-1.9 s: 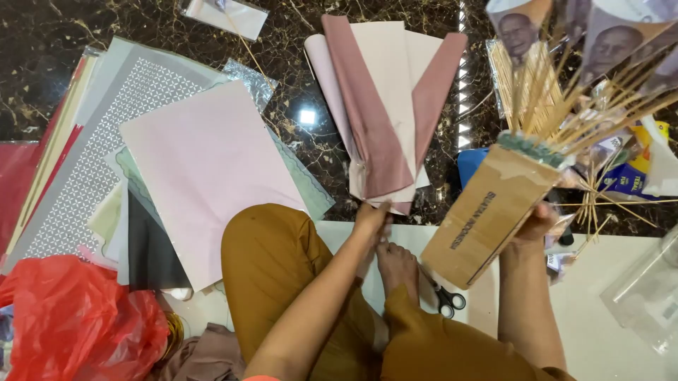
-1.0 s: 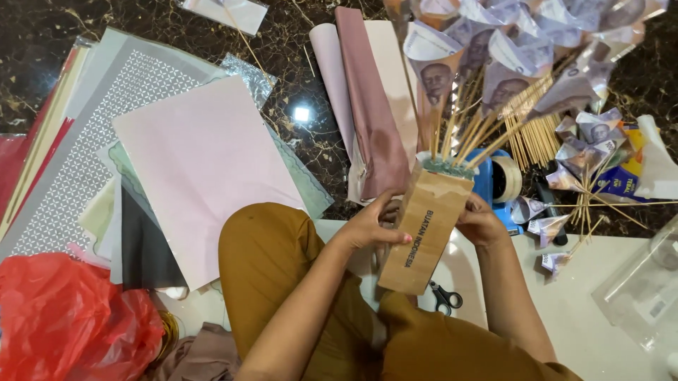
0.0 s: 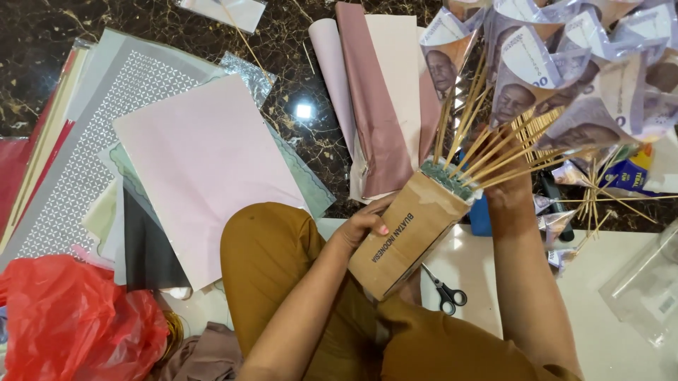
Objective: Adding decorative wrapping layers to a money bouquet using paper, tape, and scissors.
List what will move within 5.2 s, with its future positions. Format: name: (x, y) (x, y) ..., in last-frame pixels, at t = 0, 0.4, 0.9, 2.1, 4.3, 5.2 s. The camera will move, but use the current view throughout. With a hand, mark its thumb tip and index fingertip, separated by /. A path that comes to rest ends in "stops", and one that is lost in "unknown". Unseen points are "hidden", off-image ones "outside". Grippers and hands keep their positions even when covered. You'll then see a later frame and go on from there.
money bouquet with cardboard base: (466, 159) (476, 161) (481, 162) (370, 98) (245, 105) (245, 105)
dusty pink and cream wrapping sheet: (379, 106) (379, 106) (379, 106) (379, 106) (381, 107) (395, 107)
left hand: (378, 234)/(411, 196) (378, 234)/(414, 206) (381, 234)/(415, 209) (342, 176)/(338, 144) (356, 169)/(369, 154) (403, 186)/(401, 178)
right hand: (494, 140)/(487, 138) (501, 147)/(496, 142) (512, 147)/(508, 140) (506, 202)/(506, 188) unknown

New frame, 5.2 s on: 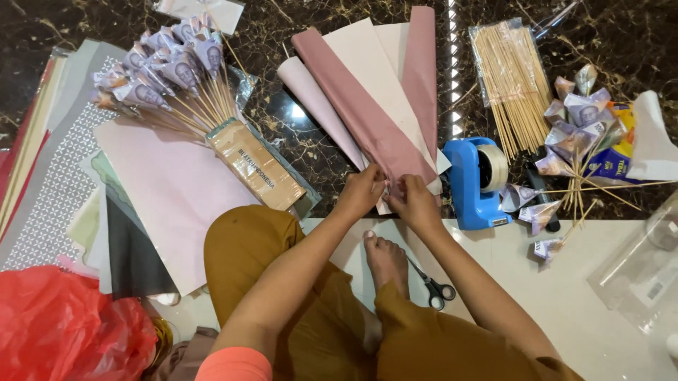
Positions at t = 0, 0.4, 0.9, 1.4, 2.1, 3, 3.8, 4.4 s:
dusty pink and cream wrapping sheet: (366, 108) (361, 106) (377, 99) (446, 98) (538, 76) (497, 76) (300, 127) (315, 124)
dusty pink and cream wrapping sheet: (416, 85) (416, 85) (416, 85) (371, 131) (398, 131) (384, 85) stops
lilac and white wrapping sheet: (320, 108) (320, 108) (312, 106) (310, 108) (321, 109) (318, 64) stops
left hand: (383, 185)/(380, 177) (373, 181)/(371, 172) (369, 185)/(368, 179) (369, 188)/(373, 186) (369, 200)/(369, 199) (386, 186)/(380, 179) (360, 162)/(374, 165) (368, 176)/(377, 178)
right hand: (390, 199)/(401, 182) (395, 187)/(395, 181) (445, 159)/(438, 154) (511, 126)/(506, 124) (603, 115)/(603, 109) (495, 147)/(493, 141) (394, 182)/(385, 176) (430, 154)/(448, 141)

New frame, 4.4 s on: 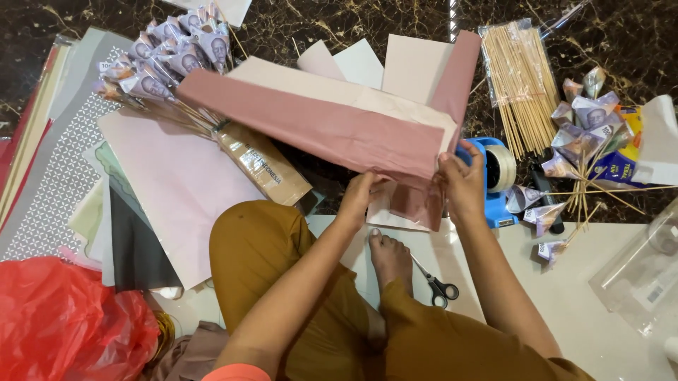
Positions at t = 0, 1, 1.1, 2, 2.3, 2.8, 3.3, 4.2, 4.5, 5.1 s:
dusty pink and cream wrapping sheet: (328, 119) (366, 118) (365, 118) (396, 103) (354, 96) (369, 114) (374, 140) (376, 150) (385, 141) (363, 135)
left hand: (381, 173)/(388, 175) (384, 191)/(380, 207) (385, 201)/(378, 217) (377, 186)/(380, 190) (370, 169)/(382, 167) (377, 170)/(387, 160) (389, 186)/(389, 167) (410, 212)/(432, 226) (381, 211)/(381, 187) (348, 214)/(369, 229)
right hand: (445, 153)/(463, 141) (477, 151)/(485, 132) (470, 154)/(479, 138) (377, 219)/(377, 218) (385, 219)/(389, 206) (400, 203)/(401, 201) (416, 200)/(416, 205) (490, 188)/(490, 192) (615, 167)/(625, 167) (512, 182)/(522, 177)

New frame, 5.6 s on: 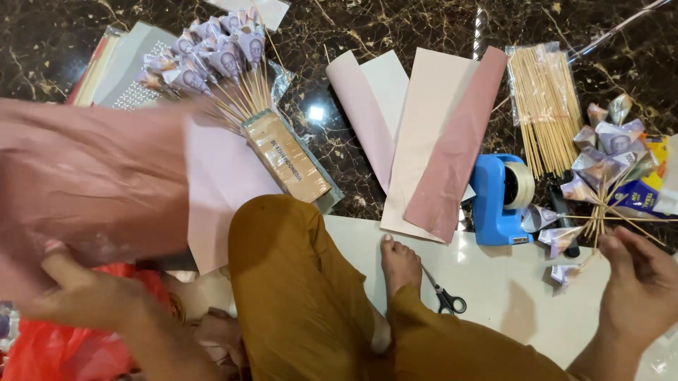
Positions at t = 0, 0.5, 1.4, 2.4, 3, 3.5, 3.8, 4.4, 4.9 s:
dusty pink and cream wrapping sheet: (90, 180) (50, 213) (127, 177) (141, 186) (168, 176) stops
dusty pink and cream wrapping sheet: (443, 143) (443, 143) (443, 143) (443, 143) (443, 143) (450, 147) (468, 143) (440, 126) (432, 123)
left hand: (57, 249)/outside (92, 230)/(124, 223) (221, 172)/(186, 164) (227, 208)/(203, 197) (217, 174)/(206, 165) (412, 200)/(400, 180) (422, 202)/(410, 205) (393, 175)/(391, 172) (381, 173)/(382, 168)
right hand: (615, 242)/(624, 232) (610, 250)/(623, 248) (607, 254)/(609, 245) (599, 245)/(603, 253) (451, 217)/(455, 203) (446, 207)/(445, 202) (458, 206)/(455, 201) (518, 213)/(518, 203) (471, 217)/(474, 208)

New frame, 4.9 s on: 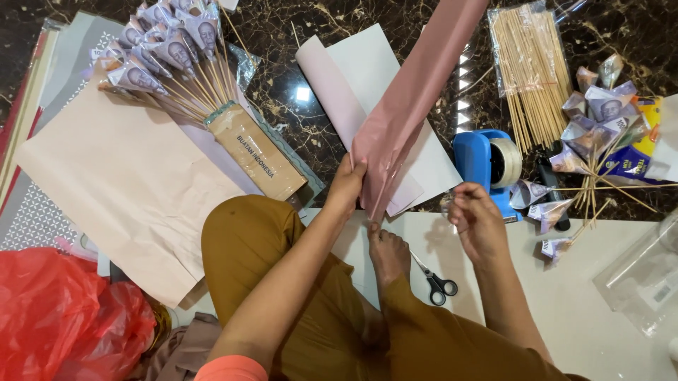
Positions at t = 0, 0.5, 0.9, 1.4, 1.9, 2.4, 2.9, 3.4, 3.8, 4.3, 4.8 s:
dusty pink and cream wrapping sheet: (413, 101) (415, 102) (419, 102) (433, 103) (382, 97) (359, 92) (364, 88) (353, 88) (299, 74) (278, 90) (340, 101)
lilac and white wrapping sheet: (355, 95) (355, 95) (355, 95) (355, 95) (355, 95) (355, 95) (413, 156) (413, 152) (397, 141) (359, 93) (359, 93)
left hand: (363, 160)/(363, 153) (394, 182)/(375, 158) (384, 174)/(377, 172) (396, 185)/(385, 183) (363, 160)/(349, 154) (339, 147)/(323, 142) (337, 143)/(325, 139) (320, 145)/(312, 139) (259, 137)/(237, 132) (232, 147)/(217, 146) (280, 139)/(227, 145)
right hand: (459, 199)/(461, 189) (418, 189)/(419, 177) (399, 186)/(406, 170) (397, 189)/(401, 186) (430, 197)/(431, 197) (444, 186)/(450, 183) (381, 197)/(385, 187) (378, 197)/(380, 186) (379, 197)/(380, 185) (405, 175)/(378, 175) (430, 187)/(429, 175)

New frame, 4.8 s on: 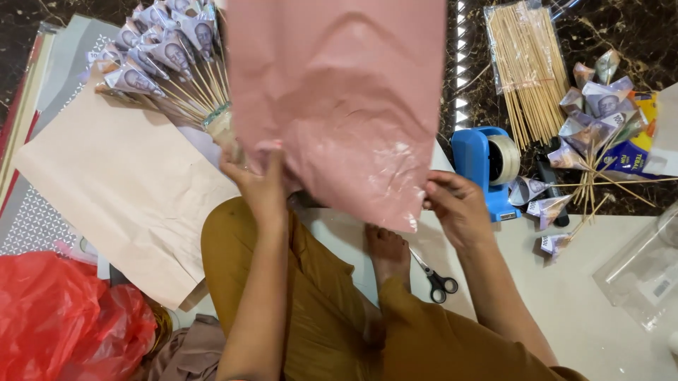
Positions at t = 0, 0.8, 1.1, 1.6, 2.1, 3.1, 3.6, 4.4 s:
dusty pink and cream wrapping sheet: (339, 101) (446, 141) (450, 145) (435, 151) (223, 144) (101, 195) (116, 187) (116, 195)
lilac and white wrapping sheet: (440, 161) (440, 161) (440, 161) (440, 161) (440, 161) (440, 161) (440, 161) (371, 110)
left hand: (280, 139)/(227, 146) (427, 227)/(436, 223) (441, 235)/(440, 239) (381, 214)/(397, 206) (117, 228)/(102, 221) (148, 295)/(130, 299) (170, 283)/(146, 284) (374, 177)/(386, 163)
right hand: (430, 185)/(429, 174) (446, 220)/(451, 210) (463, 217)/(463, 217) (622, 188)/(632, 188) (562, 195)/(560, 202) (601, 207)/(604, 192) (540, 197)/(541, 184) (378, 202)/(378, 192)

